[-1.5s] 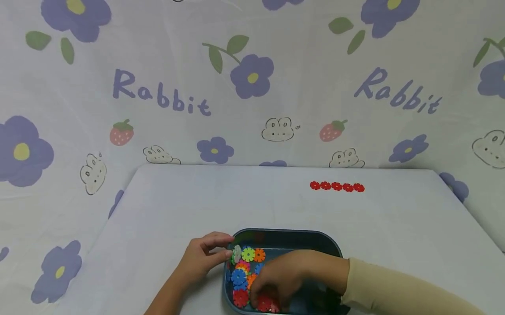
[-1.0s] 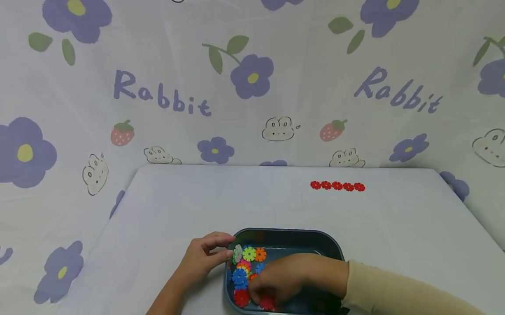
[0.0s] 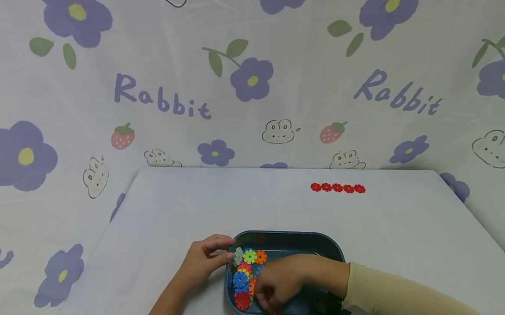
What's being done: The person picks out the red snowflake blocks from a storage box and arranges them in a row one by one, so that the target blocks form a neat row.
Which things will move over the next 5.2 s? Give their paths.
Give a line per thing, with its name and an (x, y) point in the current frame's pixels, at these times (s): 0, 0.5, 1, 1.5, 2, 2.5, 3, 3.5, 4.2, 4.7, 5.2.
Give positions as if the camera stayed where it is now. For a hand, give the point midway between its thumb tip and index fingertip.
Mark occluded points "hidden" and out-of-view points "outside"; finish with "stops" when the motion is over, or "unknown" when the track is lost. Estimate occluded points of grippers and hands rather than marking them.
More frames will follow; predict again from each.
red snowflake block: (262, 295) (258, 289) (259, 288) (269, 260) (314, 191) (360, 181) (376, 190) (371, 189) stops
right hand: (274, 294) (259, 286) (260, 281) (267, 253) (308, 191) (351, 178) (367, 186) (363, 185) (352, 174) (274, 209) (266, 288)

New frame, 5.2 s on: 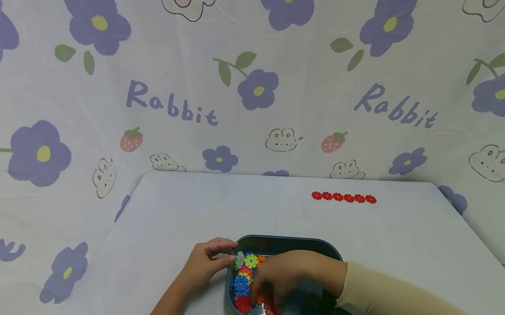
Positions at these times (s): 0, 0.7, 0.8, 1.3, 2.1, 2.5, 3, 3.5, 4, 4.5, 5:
red snowflake block: (270, 309) (270, 305) (266, 303) (266, 303) (250, 297) (248, 263) (277, 200) (306, 181) (307, 194) stops
right hand: (267, 293) (265, 289) (267, 292) (273, 289) (254, 279) (251, 252) (277, 197) (304, 180) (303, 191) (307, 189) (296, 178)

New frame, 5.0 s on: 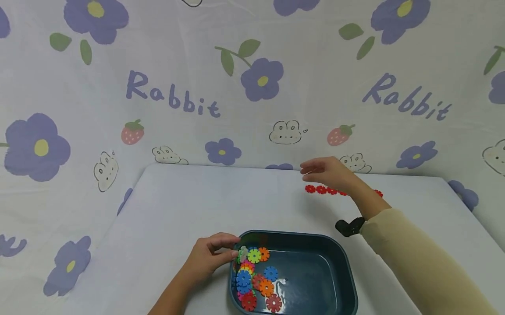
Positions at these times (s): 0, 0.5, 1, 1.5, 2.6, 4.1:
red snowflake block: (249, 301) (249, 301) (249, 301) (250, 305) (247, 280) (319, 188)
right hand: (301, 173) (267, 231) (264, 266) (260, 280) (253, 273) (313, 186)

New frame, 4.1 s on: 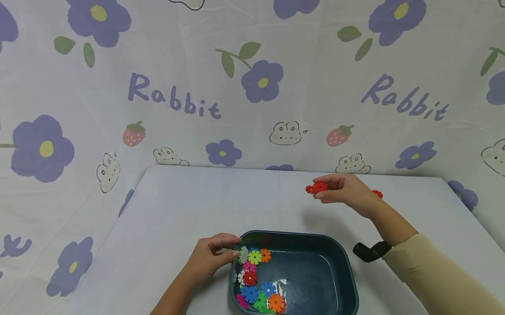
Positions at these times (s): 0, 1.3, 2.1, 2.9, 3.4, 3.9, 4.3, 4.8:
red snowflake block: (319, 188) (299, 189) stops
red snowflake block: (250, 278) (250, 278) (250, 278) (250, 278) (247, 276) (247, 270) (258, 254) (313, 204)
right hand: (313, 186) (295, 186) (306, 174) (260, 250) (251, 268) (253, 262) (257, 247) (308, 201)

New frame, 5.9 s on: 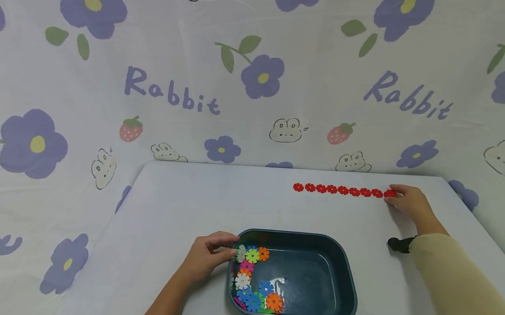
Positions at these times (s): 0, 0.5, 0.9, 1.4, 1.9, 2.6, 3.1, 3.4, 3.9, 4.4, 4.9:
red snowflake block: hidden hidden hidden hidden hidden hidden (242, 292) (242, 292) (248, 297) (258, 278) (268, 260)
right hand: (381, 190) (384, 193) (383, 191) (352, 175) (285, 227) (261, 283) (251, 268) (250, 260) (250, 284) (258, 255) (269, 250)

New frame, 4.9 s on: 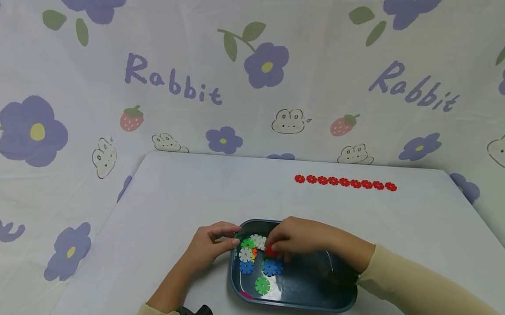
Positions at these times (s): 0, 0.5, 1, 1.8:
red snowflake block: (271, 251) (276, 230) (277, 190) (293, 173)
right hand: (270, 241) (273, 226) (277, 187) (291, 171)

